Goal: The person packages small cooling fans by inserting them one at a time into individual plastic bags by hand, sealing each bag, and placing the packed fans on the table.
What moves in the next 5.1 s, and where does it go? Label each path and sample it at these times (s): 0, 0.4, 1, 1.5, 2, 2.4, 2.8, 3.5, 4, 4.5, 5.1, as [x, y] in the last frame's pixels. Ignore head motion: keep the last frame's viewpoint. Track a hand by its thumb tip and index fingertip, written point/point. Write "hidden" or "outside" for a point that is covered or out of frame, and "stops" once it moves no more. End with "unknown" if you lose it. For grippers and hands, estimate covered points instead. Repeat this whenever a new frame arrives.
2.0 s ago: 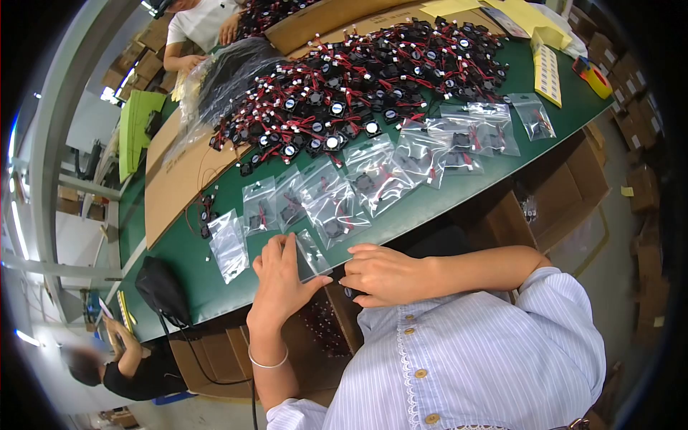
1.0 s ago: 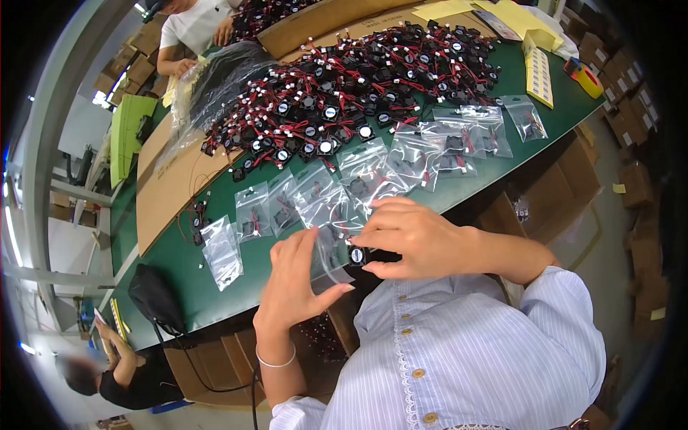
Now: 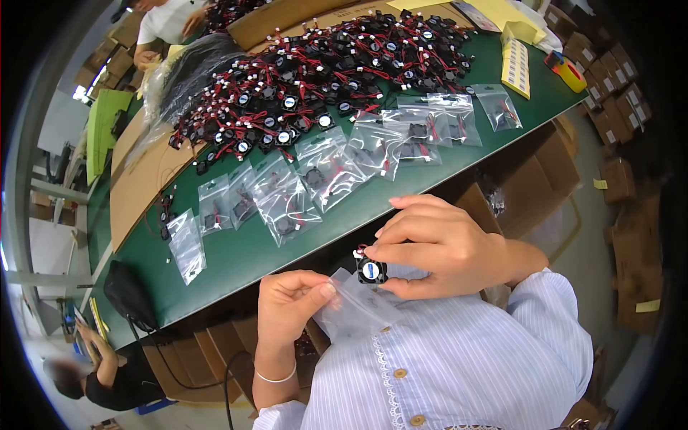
small black cooling fan: [372, 271] [375, 279] [371, 275] [373, 283] [376, 287] [317, 256] [236, 254] stops
clear plastic zip bag: [356, 307] [349, 304] [351, 307] [350, 314] [350, 315] [282, 305] [253, 324] [248, 295] [256, 299] [261, 293] [265, 303]
left hand: [329, 288]/[332, 284] [323, 277]/[329, 280] [321, 279]/[328, 284] [320, 285]/[327, 288] [321, 283]/[330, 288] [244, 289]/[252, 291] [216, 311]/[225, 311] [256, 301]/[233, 303] [257, 296]/[252, 309] [273, 306]/[257, 304] [288, 322]/[241, 277]
right hand: [390, 278]/[374, 255] [393, 290]/[379, 265] [390, 283]/[375, 258] [390, 292]/[375, 266] [392, 293]/[378, 270] [332, 266]/[315, 242] [242, 249]/[226, 234] [268, 302]/[276, 297] [263, 291]/[265, 283] [289, 296]/[276, 288] [268, 306]/[267, 292]

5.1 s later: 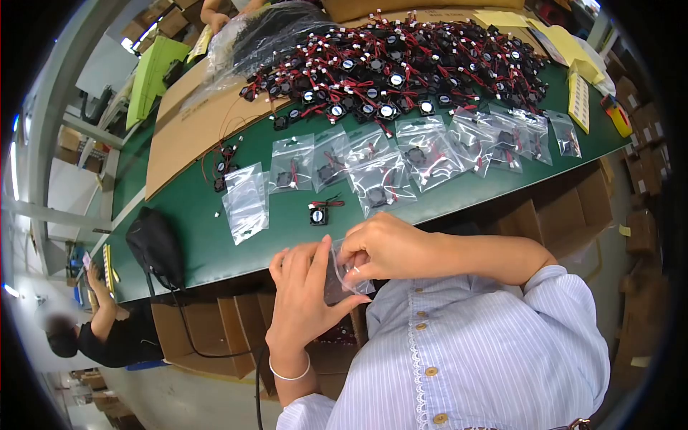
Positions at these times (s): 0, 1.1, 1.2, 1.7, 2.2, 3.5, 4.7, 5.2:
small black cooling fan: [318, 216] [328, 229] [327, 230] [328, 229] [331, 230] [317, 246] [375, 259] [417, 260]
clear plastic zip bag: [346, 274] hidden hidden [328, 266] [335, 266] [316, 251] [375, 234] [420, 237]
right hand: [349, 279]/[349, 263] [326, 226]/[327, 216] [325, 222]/[323, 211] [336, 224]/[337, 217] [347, 242]/[331, 222] [328, 256]/[317, 235] [387, 236]/[383, 235] [454, 246]/[445, 231]

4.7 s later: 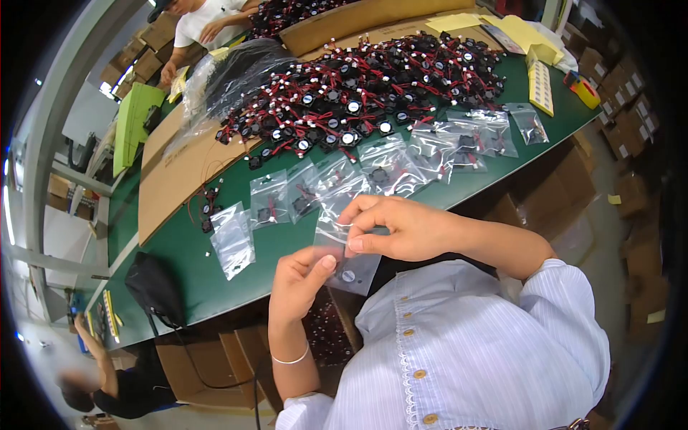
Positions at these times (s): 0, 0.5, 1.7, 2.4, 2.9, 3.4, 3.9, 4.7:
small black cooling fan: [348, 276] [384, 271] [419, 269] [426, 266] [442, 264] [434, 269] [426, 277] [351, 263]
clear plastic zip bag: [346, 254] [379, 250] [397, 248] [396, 248] [402, 252] [403, 267] [405, 277] [361, 271]
left hand: [326, 255]/[330, 239] [370, 249]/[376, 244] [401, 240]/[408, 243] [408, 231]/[415, 237] [400, 238]/[403, 230] [405, 249]/[404, 248] [404, 260]/[398, 263] [335, 262]/[337, 264]
right hand: [355, 254]/[353, 254] [419, 253]/[409, 241] [419, 240]/[413, 238] [425, 231]/[422, 229] [433, 241]/[417, 202] [428, 254]/[436, 245] [432, 266]/[442, 246] [377, 277]/[346, 267]

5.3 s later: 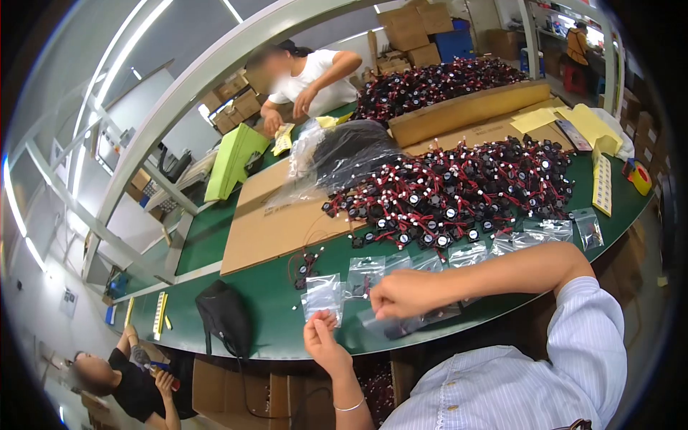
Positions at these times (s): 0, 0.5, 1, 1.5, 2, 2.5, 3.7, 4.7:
small black cooling fan: [393, 330] [389, 323] [386, 317] stops
clear plastic zip bag: [389, 322] [383, 317] [391, 299] stops
left hand: [326, 318]/[326, 309] [387, 332]/[378, 321] [383, 331]/[376, 321] [380, 329]/[374, 321] [381, 327]/[374, 319] [384, 326]/[374, 319] [382, 327]/[374, 321] [372, 332]/[368, 325]
right hand: [379, 321]/[385, 311] [385, 321]/[371, 306] outside outside outside [583, 420]/outside unknown

